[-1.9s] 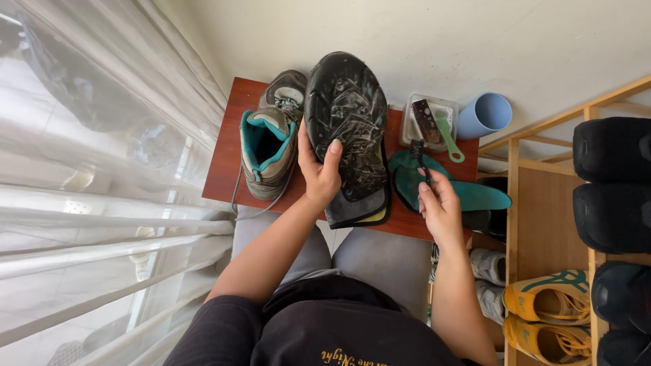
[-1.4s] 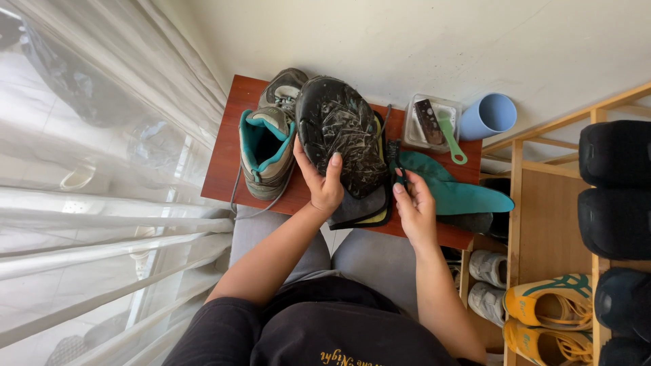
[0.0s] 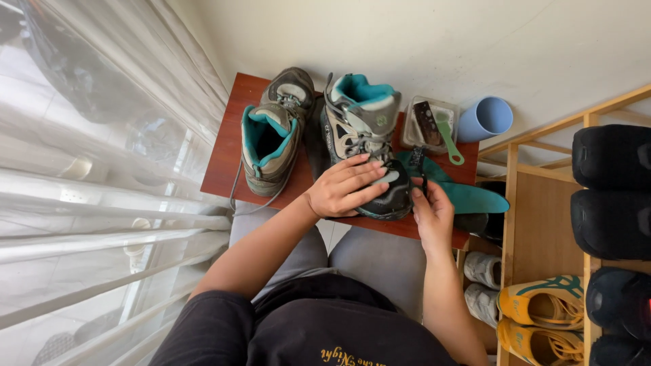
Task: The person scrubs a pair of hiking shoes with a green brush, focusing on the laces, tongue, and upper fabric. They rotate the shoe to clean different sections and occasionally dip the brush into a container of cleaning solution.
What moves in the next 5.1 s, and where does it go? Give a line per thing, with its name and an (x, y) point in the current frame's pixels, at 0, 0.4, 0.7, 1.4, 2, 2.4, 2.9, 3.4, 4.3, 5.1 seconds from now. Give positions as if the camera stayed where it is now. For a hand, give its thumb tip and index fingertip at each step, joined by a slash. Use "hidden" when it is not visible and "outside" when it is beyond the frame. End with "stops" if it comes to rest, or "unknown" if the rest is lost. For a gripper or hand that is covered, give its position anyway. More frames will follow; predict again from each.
grey and teal hiking shoe with black toe: (366, 145) (356, 160) (352, 162) (355, 167) (353, 165) (352, 161) (351, 164) (353, 165) (358, 166) (362, 165)
green brush with white bristles: (450, 141) (450, 141) (450, 141) (450, 141) (450, 141) (443, 136) (445, 132) (451, 132) (447, 134) (419, 152)
thin black brush: (419, 169) (427, 158) (416, 154) (430, 136) (424, 140) stops
left hand: (361, 214)/(388, 186) (355, 231)/(370, 207) (353, 199)/(341, 170) (370, 167)/(367, 148) (369, 173)/(367, 144) (375, 193)/(372, 167) (360, 194)/(368, 178) (365, 176)/(363, 153) (365, 175)/(366, 142) (388, 159)/(374, 148)
right hand: (413, 186)/(411, 178) (424, 186)/(422, 176) (413, 183)/(412, 172) (440, 154)/(444, 145) (463, 143)/(469, 144) (454, 145)/(462, 148) (452, 146)/(458, 140) (461, 146)/(466, 143) (461, 148)/(456, 147) (416, 152)/(443, 153)

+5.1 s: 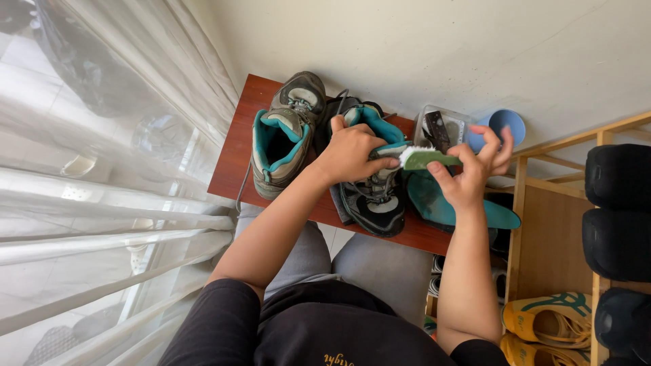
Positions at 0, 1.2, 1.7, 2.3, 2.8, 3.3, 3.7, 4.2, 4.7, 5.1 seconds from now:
grey and teal hiking shoe with black toe: (370, 170) (372, 172) (373, 171) (379, 167) (427, 152) (377, 148) (376, 138) (368, 144) stops
green brush with white bristles: (432, 160) (406, 171) (404, 175) (427, 180) (567, 199) (482, 114) (438, 117) (402, 122) (405, 128) (385, 143)
left hand: (397, 164)/(383, 153) (407, 151)/(387, 151) (405, 150)/(384, 150) (405, 142)/(386, 139) (392, 137)/(381, 157) (357, 162)/(348, 119) (391, 172)/(382, 150) (385, 185)/(379, 152) (370, 191)/(377, 170) (365, 191)/(377, 175)
right hand: (426, 159)/(453, 161) (387, 176)/(421, 166) (387, 170)/(427, 162) (421, 173)/(457, 176) (474, 174)/(499, 191) (425, 127)/(448, 139) (406, 132)/(433, 114) (374, 139)/(399, 144) (397, 133)/(407, 148) (406, 132)/(412, 144)

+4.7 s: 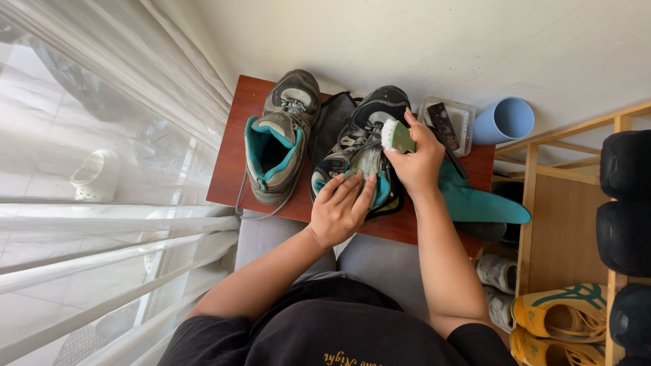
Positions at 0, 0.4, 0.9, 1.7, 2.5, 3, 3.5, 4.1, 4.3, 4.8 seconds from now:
green brush with white bristles: (399, 138) (382, 152) (416, 110) (443, 128) (440, 135) (446, 137) (396, 167) (401, 138) (394, 149) (401, 143)
left hand: (368, 198)/(375, 176) (363, 198)/(376, 181) (364, 197)/(375, 182) (364, 195)/(376, 182) (364, 198)/(377, 183) (365, 200)/(377, 184) (364, 205)/(378, 193) stops
right hand: (396, 136)/(406, 151) (406, 133)/(411, 146) (384, 149)/(424, 127) (448, 144)/(458, 143) (456, 147)/(462, 159) (457, 154)/(460, 166) (393, 159)/(429, 152) (391, 135)/(419, 135) (385, 147)/(413, 143) (397, 139)/(424, 136)

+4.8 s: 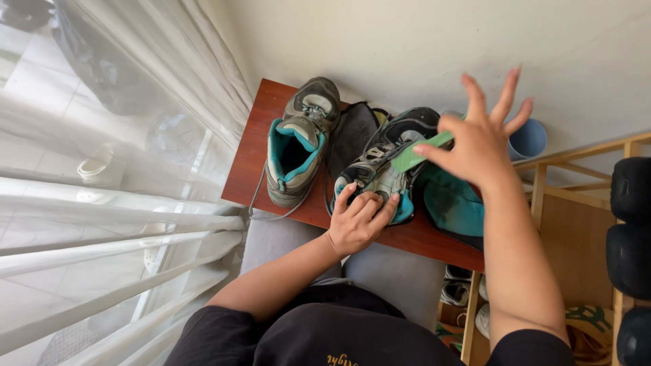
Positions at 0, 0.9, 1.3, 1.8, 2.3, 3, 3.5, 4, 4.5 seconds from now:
green brush with white bristles: (420, 153) (429, 152) (424, 162) (424, 160) (416, 177) (490, 124) (456, 143) (454, 134) hidden
left hand: (392, 202)/(397, 196) (384, 215)/(399, 203) (386, 215)/(401, 205) (386, 216)/(400, 209) (391, 215)/(391, 217) (392, 207)/(385, 215) (386, 212)/(389, 208) stops
right hand: (416, 148)/(443, 147) (409, 154)/(442, 136) (400, 169)/(434, 148) (404, 161)/(439, 141) (390, 184)/(423, 160) (480, 124)/(510, 127) (460, 152)/(460, 142) (456, 146)/(459, 139) (456, 149)/(453, 153)

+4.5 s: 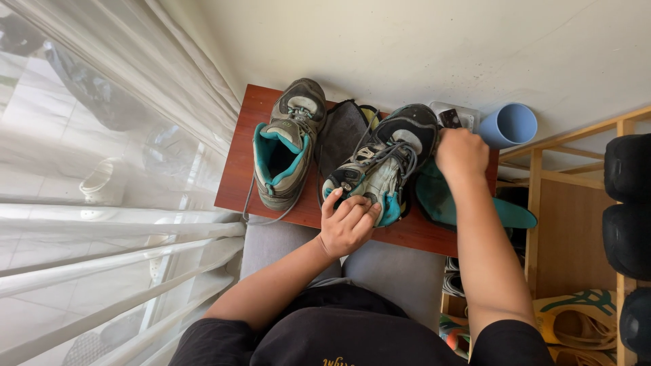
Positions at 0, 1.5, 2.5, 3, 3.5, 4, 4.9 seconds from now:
green brush with white bristles: hidden (405, 161) (395, 183) (406, 168) (417, 165) (410, 176) (412, 177)
right hand: (445, 143)/(444, 146) (411, 167)/(417, 168) (409, 182)/(409, 180) (416, 175)/(415, 169) (424, 169)/(423, 162) (423, 180)/(415, 173) (424, 184)/(416, 175)

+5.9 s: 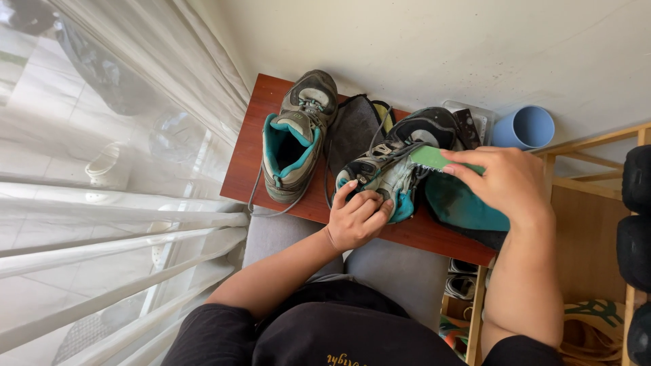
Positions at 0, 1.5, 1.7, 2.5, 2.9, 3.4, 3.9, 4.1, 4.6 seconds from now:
grey and teal hiking shoe with black toe: (396, 163) (396, 163) (395, 161) (396, 161) (389, 156) (385, 122) (373, 122) (369, 126) (374, 134)
green brush with white bristles: (437, 160) (438, 157) (428, 165) (480, 157) (480, 158) (469, 158) (459, 161) (457, 161) (477, 156)
left hand: (391, 200)/(385, 209) (391, 198)/(386, 207) (391, 197)/(386, 206) (361, 182)/(399, 155) (373, 153)/(387, 149) (368, 148)/(386, 143) (365, 160)/(373, 157) (373, 175)/(379, 177) (385, 200)/(389, 195)
right hand: (448, 166)/(444, 155) (448, 162)/(444, 150) (441, 174)/(432, 163) (490, 169)/(489, 154) (484, 169)/(486, 156) (475, 171)/(476, 158) (464, 173)/(466, 159) (463, 174)/(465, 159) (476, 168)/(486, 156)

